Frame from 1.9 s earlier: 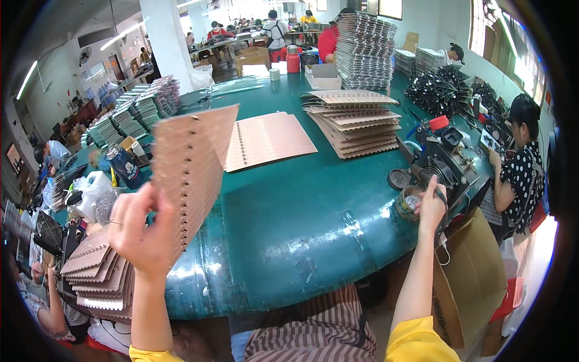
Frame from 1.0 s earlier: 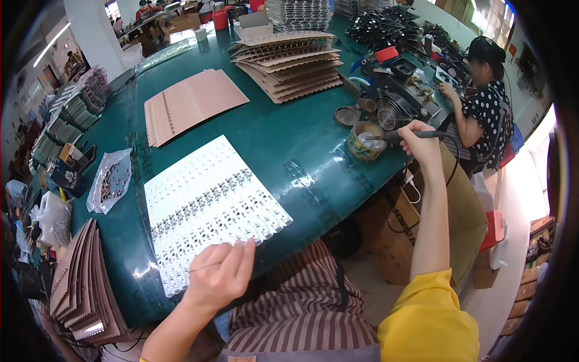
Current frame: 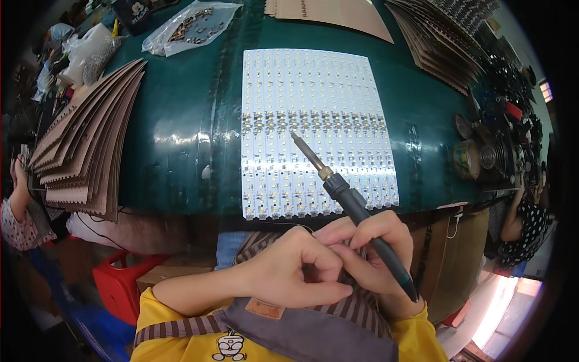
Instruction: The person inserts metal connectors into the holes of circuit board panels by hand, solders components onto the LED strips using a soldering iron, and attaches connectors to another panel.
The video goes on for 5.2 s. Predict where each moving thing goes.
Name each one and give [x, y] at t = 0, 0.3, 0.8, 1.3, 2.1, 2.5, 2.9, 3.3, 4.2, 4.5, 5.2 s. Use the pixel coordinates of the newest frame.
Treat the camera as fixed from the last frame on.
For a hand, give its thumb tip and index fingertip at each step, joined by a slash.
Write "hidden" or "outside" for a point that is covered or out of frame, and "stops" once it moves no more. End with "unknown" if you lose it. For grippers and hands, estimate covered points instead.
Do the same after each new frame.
soldering iron: [355, 210] [359, 182] [398, 179] [315, 212] [300, 223] [319, 217] [315, 219] [329, 217] [344, 216] [341, 216] [353, 215]
thin solder wire: [309, 229] [324, 231] [351, 233] [240, 175] [250, 177] [259, 178] [264, 177] [269, 176] [283, 178] [288, 177] [297, 173]
left hand: [341, 291]/[311, 294] [312, 259]/[317, 235] [333, 248]/[337, 235] [231, 187]/[230, 180] [240, 184]/[240, 179] [249, 190]/[246, 185] [253, 190]/[252, 180] [261, 186]/[260, 181] [274, 191]/[273, 184] [277, 188]/[275, 183] [285, 186]/[285, 180]
right hand: [334, 246]/[351, 239] [325, 226]/[345, 215] [360, 227]/[398, 227] [314, 239]/[319, 214] [303, 233]/[311, 216] [322, 225]/[330, 211] [318, 229]/[323, 216] [333, 227]/[337, 212] [346, 226]/[352, 211] [344, 227]/[350, 212] [358, 224]/[365, 210]

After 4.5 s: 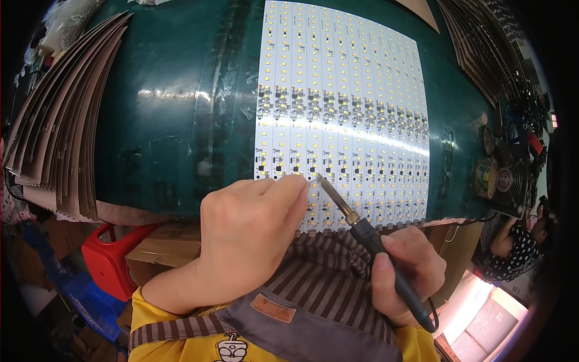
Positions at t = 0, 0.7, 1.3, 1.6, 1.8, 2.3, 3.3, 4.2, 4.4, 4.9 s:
soldering iron: [373, 243] [385, 241] [385, 244] [403, 238] [398, 240] [402, 241] [418, 239] [426, 238] stops
thin solder wire: [312, 181] [325, 178] [337, 179] [343, 180] [342, 176] [345, 182] [365, 182] [376, 180] [378, 177] [384, 179]
left hand: [296, 193]/[295, 188] [306, 192]/[310, 187] [310, 189]/[319, 183] [328, 192]/[328, 187] [326, 189]/[328, 181] [328, 190]/[332, 184] [350, 190]/[355, 188] [360, 189]/[368, 184] [363, 190]/[368, 183] [364, 192]/[367, 185]
right hand: [374, 254]/[386, 241] [388, 252]/[401, 240] [389, 254]/[402, 240] [404, 250]/[418, 235] [398, 249]/[410, 235] [403, 253]/[416, 237] [419, 249]/[433, 233] [426, 245]/[440, 232] [426, 244]/[437, 229] [425, 245]/[435, 230]

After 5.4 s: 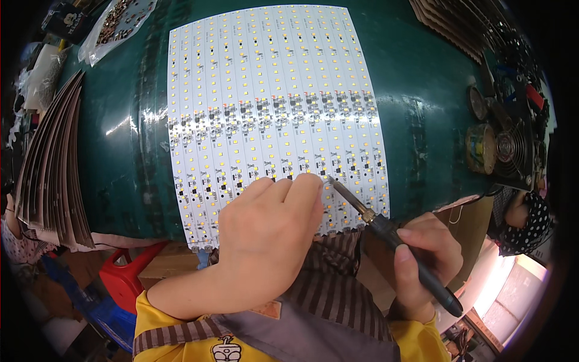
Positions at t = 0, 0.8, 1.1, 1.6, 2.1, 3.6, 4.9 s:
soldering iron: [391, 237] [404, 235] [404, 234] [403, 236] [414, 233] [425, 230] [452, 225]
thin solder wire: [327, 183] [339, 180] [340, 180] [346, 179] [352, 178] hidden hidden
left hand: [309, 198]/[314, 191] [321, 196]/[327, 190] [322, 197]/[327, 189] [324, 197]/[327, 188] [332, 195]/[339, 189] [353, 190]/[357, 182] [347, 222]/[356, 194]
right hand: [394, 250]/[407, 231] [409, 246]/[421, 227] [408, 246]/[417, 228] [405, 247]/[415, 231] [419, 243]/[431, 225] [427, 240]/[437, 224] [462, 233]/[466, 220]

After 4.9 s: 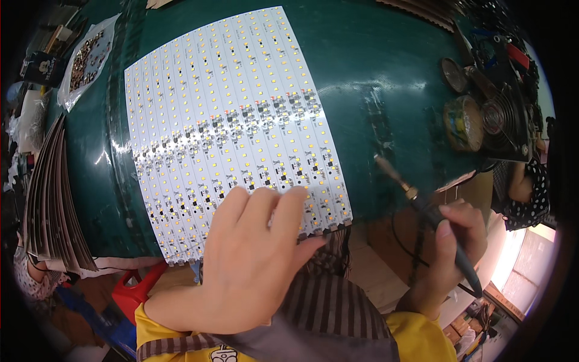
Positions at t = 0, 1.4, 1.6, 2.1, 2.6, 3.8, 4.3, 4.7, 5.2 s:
LED circuit board panel: [229, 129] [157, 191] [161, 191] [164, 190] [176, 200] outside outside outside outside
soldering iron: [430, 217] [434, 248] [449, 252] [477, 248] [439, 279] outside hidden hidden [499, 20]
thin solder wire: hidden hidden [125, 321] hidden hidden hidden hidden [151, 60] [123, 92]
left hand: [305, 227]/[305, 199] [127, 299]/[112, 279] [130, 301]/[115, 278] [140, 319]/[115, 281] [197, 351]/[147, 307] [166, 13]/[155, 21] [171, 9]/[163, 15] outside/[157, 4] outside
right hand: [443, 224]/[447, 209] [327, 266]/[394, 249] [345, 261]/[415, 250] [376, 254]/[449, 245] [358, 264]/[370, 309] unknown

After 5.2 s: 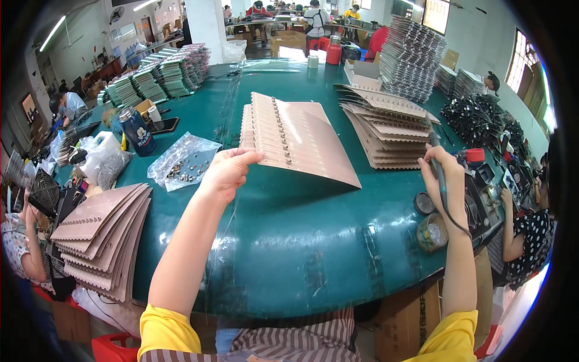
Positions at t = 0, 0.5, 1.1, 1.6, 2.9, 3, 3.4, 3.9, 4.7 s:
LED circuit board panel: [300, 138] [267, 160] [361, 290] [316, 291] [289, 246] stops
soldering iron: [436, 158] [461, 194] [490, 280] [437, 303] [286, 302] [285, 308] [283, 308] [278, 309] hidden
thin solder wire: [234, 206] hidden hidden hidden [242, 288] [242, 284] [242, 283] [242, 281] [253, 282]
left hand: [262, 154]/[258, 155] [192, 135]/[193, 128] [264, 336]/[279, 334] [227, 344]/[243, 333] [229, 293]/[231, 286] [231, 291]/[229, 285] [232, 286]/[231, 282] [233, 285]/[232, 280] [245, 287]/[243, 283]
right hand: [426, 162]/[431, 160] [445, 199]/[451, 198] [453, 292]/[481, 274] [412, 303]/[424, 298] [284, 338]/[289, 304] [280, 324]/[289, 302] [285, 316]/[286, 304] [282, 317]/[281, 305] unknown

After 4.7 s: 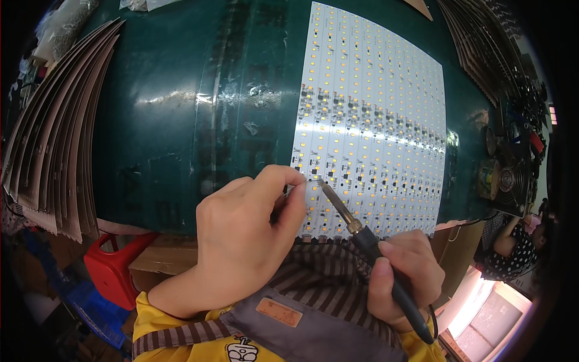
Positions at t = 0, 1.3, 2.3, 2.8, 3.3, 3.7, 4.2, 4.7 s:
soldering iron: hidden [378, 253] [391, 251] [388, 253] [381, 250] [406, 250] [401, 250] [415, 251]
thin solder wire: [310, 181] [331, 184] [327, 186] [324, 188] [324, 183] [355, 194] [356, 187] [369, 189]
left hand: [292, 190]/[291, 182] [309, 199]/[317, 189] [324, 204]/[327, 195] [295, 198]/[303, 185] [297, 198]/[307, 186] [332, 204]/[337, 198] [334, 200]/[338, 190] [348, 200]/[359, 193]

